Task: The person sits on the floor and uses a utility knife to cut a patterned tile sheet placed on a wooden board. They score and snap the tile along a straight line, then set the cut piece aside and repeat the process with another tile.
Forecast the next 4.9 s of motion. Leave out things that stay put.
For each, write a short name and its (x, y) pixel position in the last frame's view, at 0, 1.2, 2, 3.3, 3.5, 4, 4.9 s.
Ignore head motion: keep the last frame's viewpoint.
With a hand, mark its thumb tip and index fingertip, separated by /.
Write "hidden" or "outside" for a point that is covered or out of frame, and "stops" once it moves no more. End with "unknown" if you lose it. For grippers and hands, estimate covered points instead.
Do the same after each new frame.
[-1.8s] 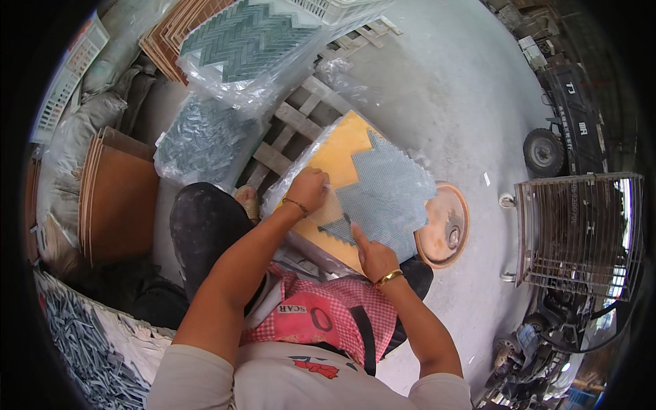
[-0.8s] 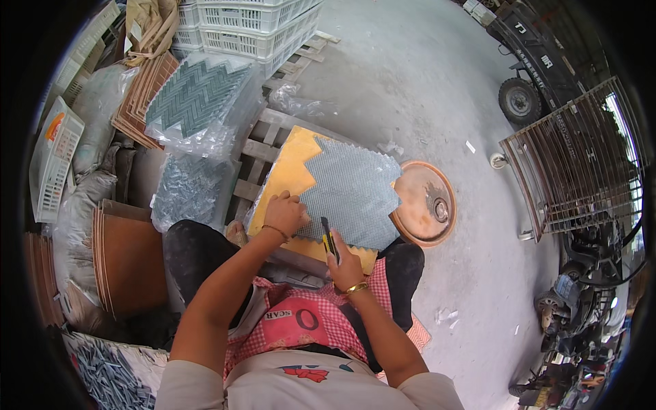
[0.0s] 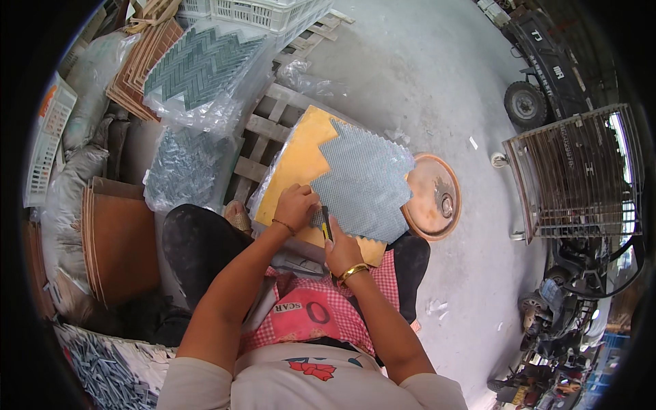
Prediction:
yellow and black utility knife: (327, 228) (306, 238) (348, 258) (433, 223) (434, 208) stops
green herringbone mosaic tile sheet: (364, 182) (362, 183) (359, 185) (359, 185) (364, 184) (356, 184) (348, 182)
left hand: (316, 206)/(314, 204) (315, 203)/(309, 202) (283, 208)/(288, 204) (296, 260)/(294, 239) (306, 223)/(303, 206) (304, 233)/(308, 214) (361, 237)/(368, 218)
right hand: (330, 240)/(335, 215) (303, 254)/(314, 227) (344, 264)/(351, 236) (428, 221)/(429, 219) (425, 201)/(433, 202) (381, 223)/(396, 207) (398, 213)/(392, 214)

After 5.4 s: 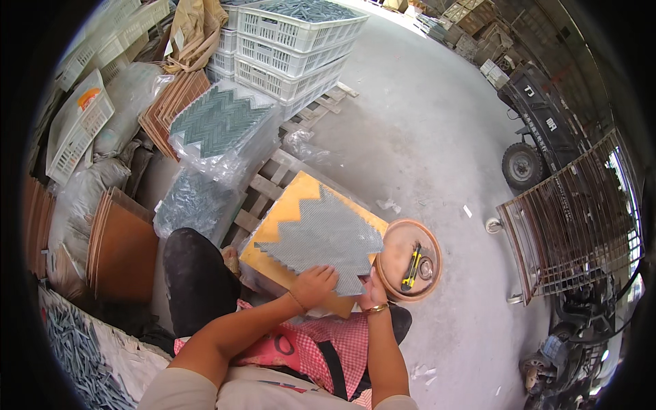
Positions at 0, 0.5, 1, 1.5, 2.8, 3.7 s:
green herringbone mosaic tile sheet: (326, 238) (325, 241) (302, 202) (241, 133) (192, 217) (199, 216)
left hand: (331, 285)/(336, 273) (355, 264)/(336, 250) (314, 185)/(311, 182) (224, 59)/(225, 68) (168, 236)/(170, 234) (186, 238)/(184, 233)
right hand: (374, 269)/(362, 263) (361, 255)/(361, 253) (309, 225)/(310, 210) (299, 209)/(288, 197) (214, 195)/(220, 198) (229, 204)/(231, 191)

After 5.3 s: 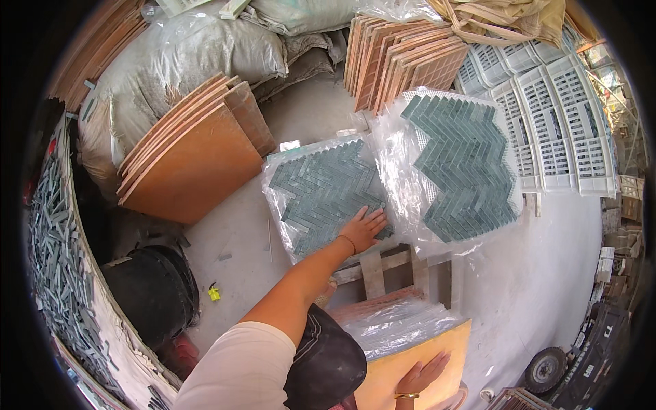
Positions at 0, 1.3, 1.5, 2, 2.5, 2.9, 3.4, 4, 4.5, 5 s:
green herringbone mosaic tile sheet: (326, 195) (332, 197) (331, 196) (336, 204) (359, 246) stops
yellow wooden board: (415, 369) (415, 369) (415, 369) (415, 369) (415, 369) (415, 369) (417, 368) (408, 366) (463, 408) outside
green herringbone mosaic tile sheet: hidden hidden hidden hidden hidden hidden hidden hidden (394, 369) (406, 361)
left hand: (378, 242)/(386, 220) (330, 239)/(332, 211) (337, 253)/(348, 228) (335, 255)/(348, 222) (352, 407)/(364, 397) outside/(351, 404) (353, 407)/(351, 402) (303, 391)/(303, 388) (347, 396)/(383, 389) (360, 391)/(393, 385)
right hand: (420, 361)/(444, 353) (418, 360)/(442, 351) (415, 358)/(440, 349) (407, 349)/(435, 343) (388, 342)/(410, 334) (378, 350)/(393, 347) (378, 359)/(392, 353) (383, 401)/(383, 395) outside outside

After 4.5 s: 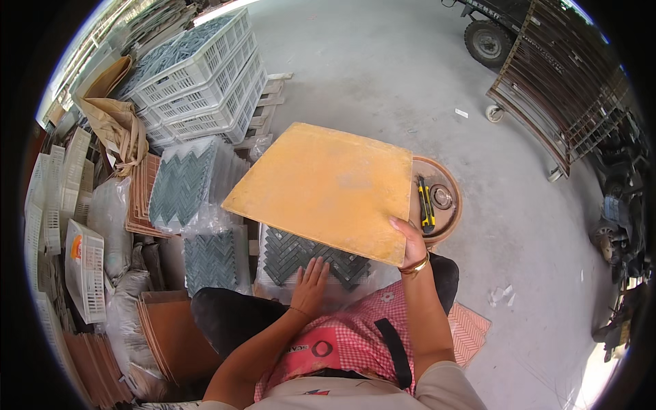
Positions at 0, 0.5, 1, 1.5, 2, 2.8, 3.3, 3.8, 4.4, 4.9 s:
yellow wooden board: (328, 190) (384, 191) (415, 184) (363, 202) (305, 245) (314, 244) (305, 243) stops
green herringbone mosaic tile sheet: (315, 251) (320, 239) (306, 219) (202, 152) (226, 163) (297, 235) (304, 245) (304, 240) (302, 232) (302, 232)
left hand: (335, 300)/(328, 266) (350, 284)/(343, 253) (285, 232)/(281, 223) (157, 108)/(152, 110) (174, 115)/(176, 120) (238, 260)/(243, 254) (273, 282)/(275, 273) (272, 275)/(276, 273) (280, 283)/(287, 288) (270, 276)/(282, 277)
right hand: (392, 221)/(379, 209) (422, 229)/(414, 216) (449, 232)/(448, 213) (392, 242)/(388, 231) (342, 280)/(349, 279) (344, 244)/(341, 231) (352, 261)/(351, 253) (370, 266)/(370, 264) (371, 266)/(372, 266) (373, 256)/(381, 253)

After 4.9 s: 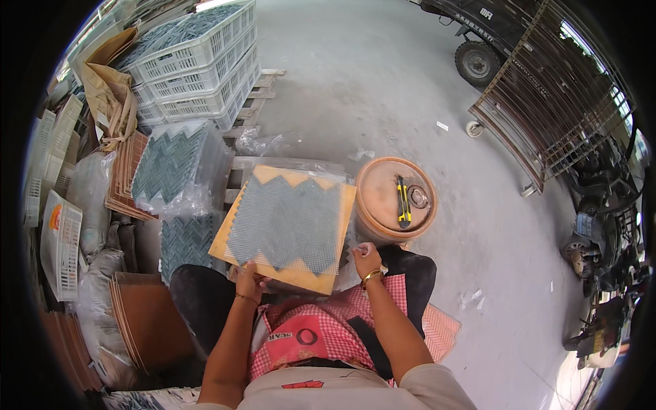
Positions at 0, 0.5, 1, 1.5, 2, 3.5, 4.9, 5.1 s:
clear plastic film: (346, 251) (344, 252) (359, 251) (403, 258) (321, 230) (197, 256) stops
left hand: (249, 260)/(260, 262) (265, 249)/(270, 243) (270, 263)/(271, 250) (280, 270)/(286, 264) (271, 260)/(267, 214) (214, 271)/(201, 263) (217, 250)/(200, 243) (221, 253)/(203, 241)
right hand: (350, 248)/(358, 246) (348, 243)/(351, 244) (378, 267)/(382, 268) (463, 247)/(469, 242) (280, 243)/(250, 228) (276, 248)/(269, 243) (279, 251)/(273, 246) (280, 251)/(273, 246)

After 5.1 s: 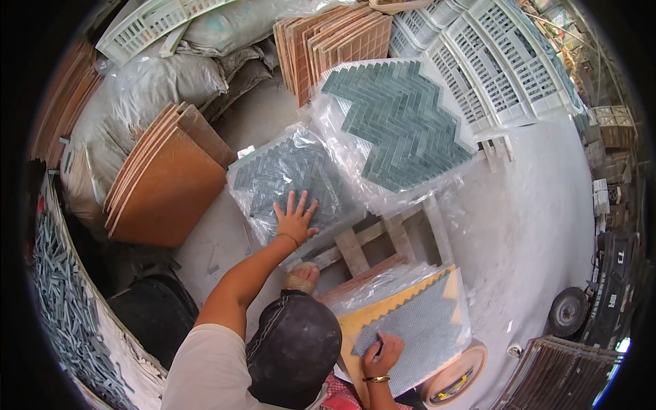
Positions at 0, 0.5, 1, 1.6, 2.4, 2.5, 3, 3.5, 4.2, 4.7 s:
yellow and black utility knife: (452, 386) (452, 386) (452, 386) (452, 386) (452, 386) (452, 386) (452, 386) (443, 361) (426, 369) (425, 372)
green herringbone mosaic tile sheet: (412, 330) (412, 330) (412, 330) (412, 330) (412, 330) (412, 330) (412, 330) (403, 324) (399, 332) (399, 343)
left hand: (316, 231)/(316, 201) (320, 242)/(323, 212) (263, 203)/(248, 207) (269, 207)/(248, 205) (305, 199)/(300, 183) (329, 210)/(329, 195) (395, 277)/(405, 247) (393, 271)/(386, 256) (385, 298)/(392, 269) (394, 297)/(397, 279)
right hand: (378, 343)/(380, 334) (378, 342)/(380, 333) (378, 342)/(380, 333) (379, 342)/(381, 333) (371, 340)/(375, 330) (370, 338)/(374, 328) (451, 373)/(465, 373) (426, 367)/(441, 366) (411, 371)/(425, 369) (420, 375)/(427, 371)

